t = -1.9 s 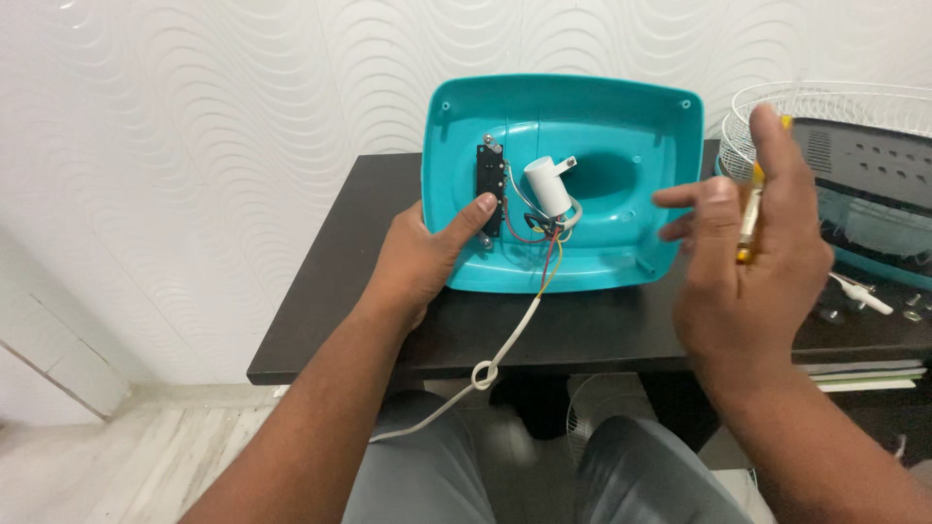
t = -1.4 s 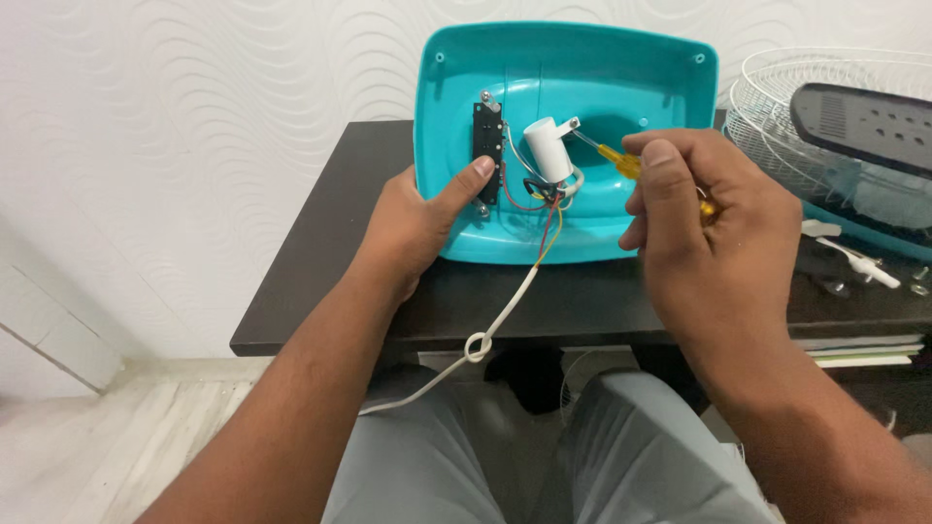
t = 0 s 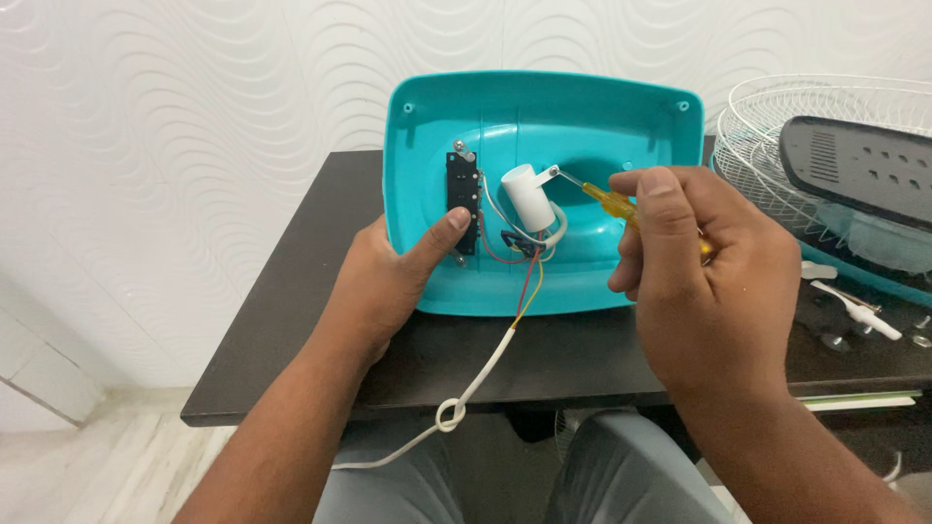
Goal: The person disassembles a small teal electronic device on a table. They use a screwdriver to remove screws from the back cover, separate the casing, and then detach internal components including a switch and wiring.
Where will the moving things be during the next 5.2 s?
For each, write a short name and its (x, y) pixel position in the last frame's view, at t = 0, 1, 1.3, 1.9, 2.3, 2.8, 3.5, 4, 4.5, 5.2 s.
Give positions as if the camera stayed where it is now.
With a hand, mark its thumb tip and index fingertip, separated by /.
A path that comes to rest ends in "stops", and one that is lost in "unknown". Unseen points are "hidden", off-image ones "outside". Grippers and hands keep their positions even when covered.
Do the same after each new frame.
yellow-handled screwdriver: (626, 210) (641, 197) (632, 185) (615, 177) (606, 177) (614, 187) (610, 187) (609, 195) (661, 184) (600, 170)
left hand: (465, 214)/(453, 234) (477, 228)/(456, 206) (481, 237)/(460, 203) (479, 237)/(456, 197) (480, 238)/(459, 194) (479, 240)/(454, 199) (480, 238)/(457, 202) (477, 240)/(455, 202) (477, 239)/(457, 205) (475, 239)/(463, 204)
right hand: (655, 176)/(613, 198) (632, 182)/(616, 193) (621, 168)/(618, 202) (599, 174)/(598, 187) (613, 164)/(639, 169) (568, 180)/(595, 154) (600, 177)/(622, 208) (597, 183)/(616, 195) (633, 189)/(628, 166) (537, 177)/(560, 181)

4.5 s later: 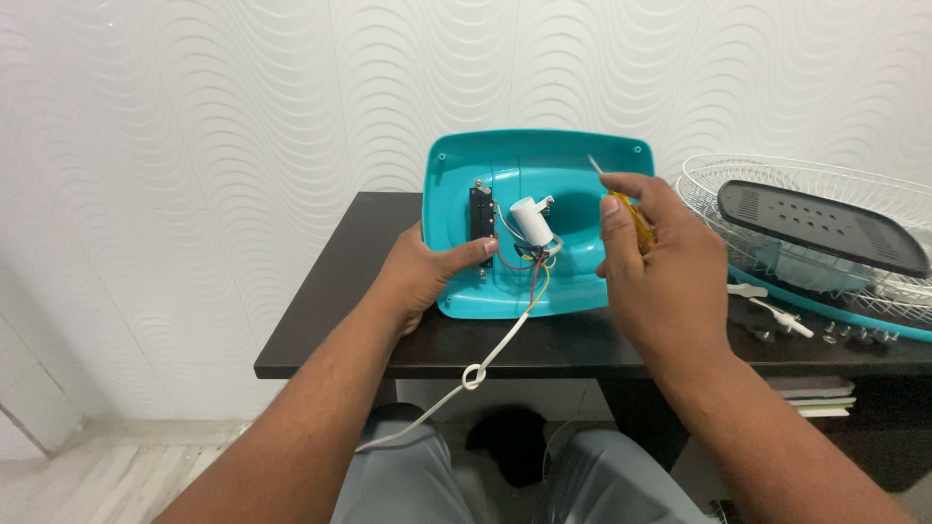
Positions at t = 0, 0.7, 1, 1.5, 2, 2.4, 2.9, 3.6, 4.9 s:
yellow-handled screwdriver: (623, 207) (584, 201) (581, 198) (583, 188) (616, 213) (788, 280) (887, 332) (869, 338) (535, 307)
small metal screw: (550, 199) (546, 199) (543, 197) hidden hidden hidden hidden (806, 348) (800, 345)
right hand: (605, 207)/(602, 196) (541, 204)/(556, 208) (541, 197)/(554, 205) (547, 197)/(554, 200) (577, 223)/(582, 223) (743, 297)/(750, 284) (836, 349)/(839, 345) (818, 356)/(832, 347) (524, 315)/(529, 289)

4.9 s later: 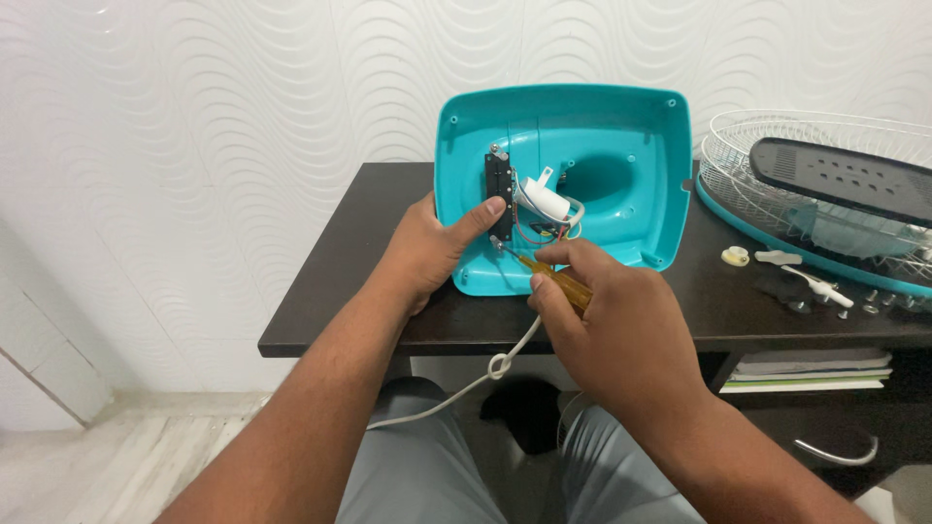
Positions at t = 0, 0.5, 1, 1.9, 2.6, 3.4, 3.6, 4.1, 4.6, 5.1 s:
yellow-handled screwdriver: (550, 277) (546, 281) (541, 277) (534, 287) (532, 293) (533, 286) (530, 284) (531, 282) (525, 279) (528, 273)
right hand: (539, 285)/(543, 258) (533, 285)/(535, 263) (538, 268)/(520, 256) (532, 292)/(518, 270) (514, 311)/(510, 270) (531, 302)/(522, 272) (530, 300)/(520, 269) (531, 296)/(522, 272) (540, 276)/(511, 279) (526, 283)/(537, 294)

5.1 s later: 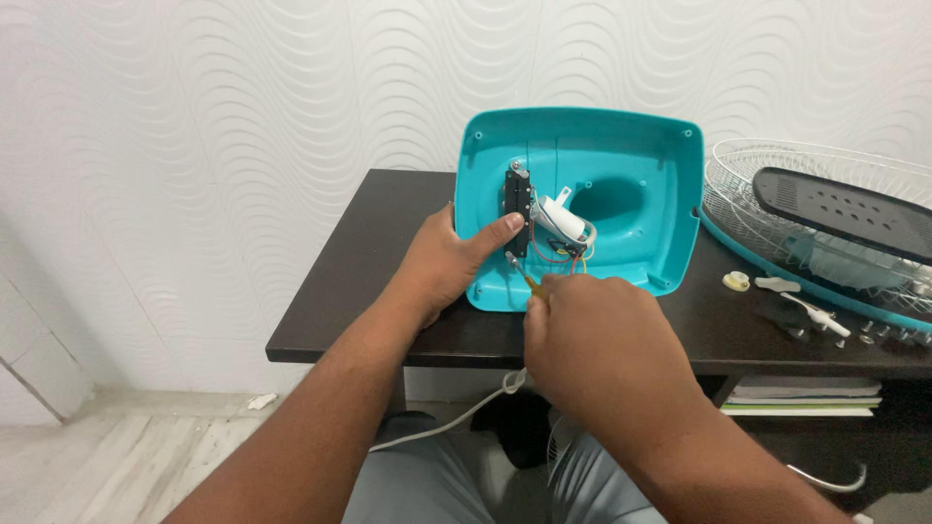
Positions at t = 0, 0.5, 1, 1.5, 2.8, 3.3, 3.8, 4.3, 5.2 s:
yellow-handled screwdriver: (537, 291) (547, 290) (555, 289) (554, 292) (556, 292) (553, 295) (551, 286) (570, 281) (554, 285)
right hand: (536, 302)/(545, 312) (538, 297)/(554, 280) (541, 294)/(561, 284) (534, 294)/(561, 278) (546, 288)/(563, 280) (532, 302)/(555, 280) (528, 299)/(549, 270) (549, 284)/(573, 287) (535, 281)/(557, 276)

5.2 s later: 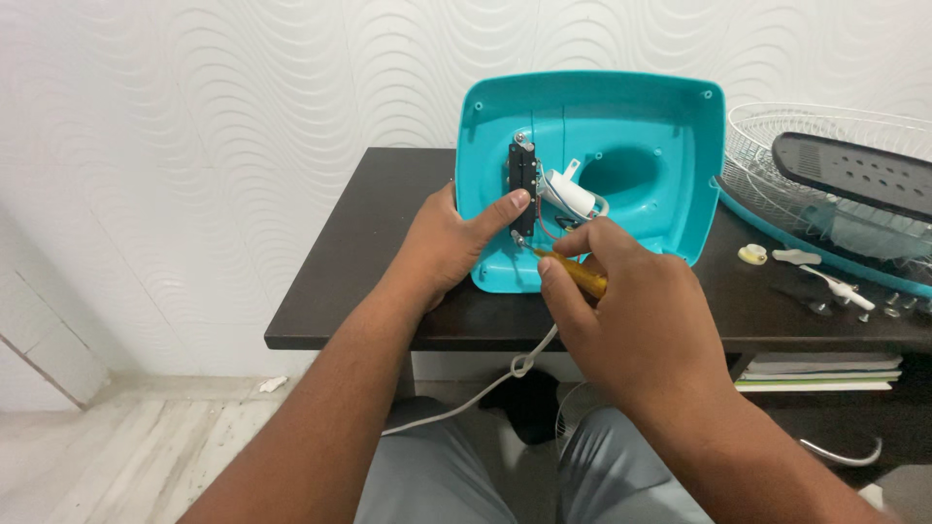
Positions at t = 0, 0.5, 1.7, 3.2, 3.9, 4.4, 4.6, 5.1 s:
yellow-handled screwdriver: (566, 268) (609, 287) (577, 273) (580, 270) (581, 269) (581, 250) (573, 255) (569, 268)
right hand: (545, 264)/(569, 258) (590, 304)/(582, 262) (558, 278)/(558, 251) (556, 271)/(558, 249) (556, 260)/(572, 265) (562, 241)/(588, 258) (546, 253)/(565, 249) (547, 267)/(571, 262)

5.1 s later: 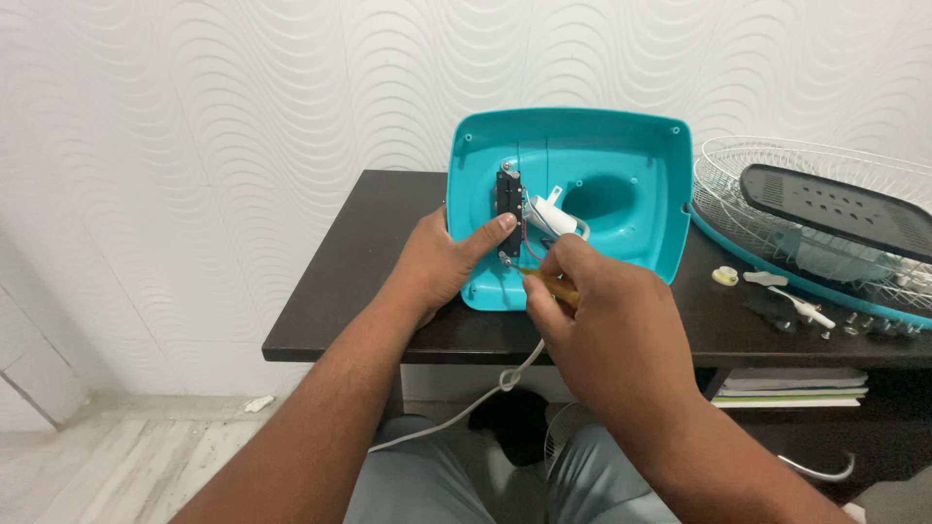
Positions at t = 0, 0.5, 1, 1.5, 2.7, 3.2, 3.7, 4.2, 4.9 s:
yellow-handled screwdriver: (549, 284) (549, 283) (544, 288) (543, 290) (547, 287) (547, 289) (544, 295) (544, 295) (539, 307)
right hand: (529, 283)/(551, 279) (529, 279)/(549, 279) (529, 286)/(549, 283) (525, 291)/(543, 282) (523, 288)/(536, 275) (525, 286)/(532, 271) (527, 295)/(539, 285) (527, 298)/(536, 286) (523, 317)/(517, 306)

